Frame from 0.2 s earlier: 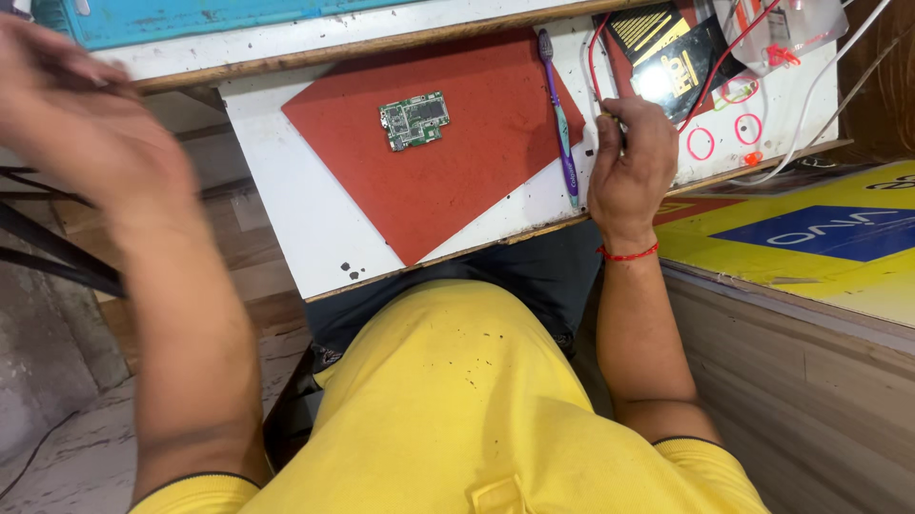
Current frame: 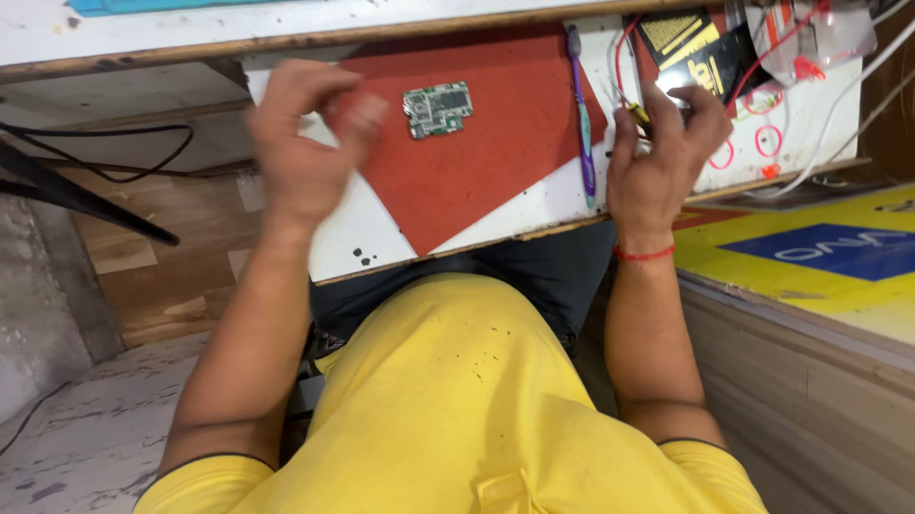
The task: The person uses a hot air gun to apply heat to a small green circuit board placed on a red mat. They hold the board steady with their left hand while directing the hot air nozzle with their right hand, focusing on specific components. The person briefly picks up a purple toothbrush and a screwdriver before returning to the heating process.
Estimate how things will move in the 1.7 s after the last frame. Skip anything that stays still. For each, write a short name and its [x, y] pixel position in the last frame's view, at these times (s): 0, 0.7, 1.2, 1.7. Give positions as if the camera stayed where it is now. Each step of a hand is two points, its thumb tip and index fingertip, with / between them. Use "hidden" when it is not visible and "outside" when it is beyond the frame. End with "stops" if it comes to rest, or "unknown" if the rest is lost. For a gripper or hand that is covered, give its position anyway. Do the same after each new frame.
purple toothbrush: [582, 114] [454, 136] [458, 128] [437, 144]
yellow and black screwdriver: [640, 119] [643, 150] stops
left hand: [362, 110]/[338, 84] [447, 149]/[412, 99] [447, 146]/[416, 98] [440, 147]/[413, 101]
right hand: [618, 117]/[636, 99] [521, 193]/[491, 141] [522, 185]/[486, 133] [509, 191]/[474, 138]

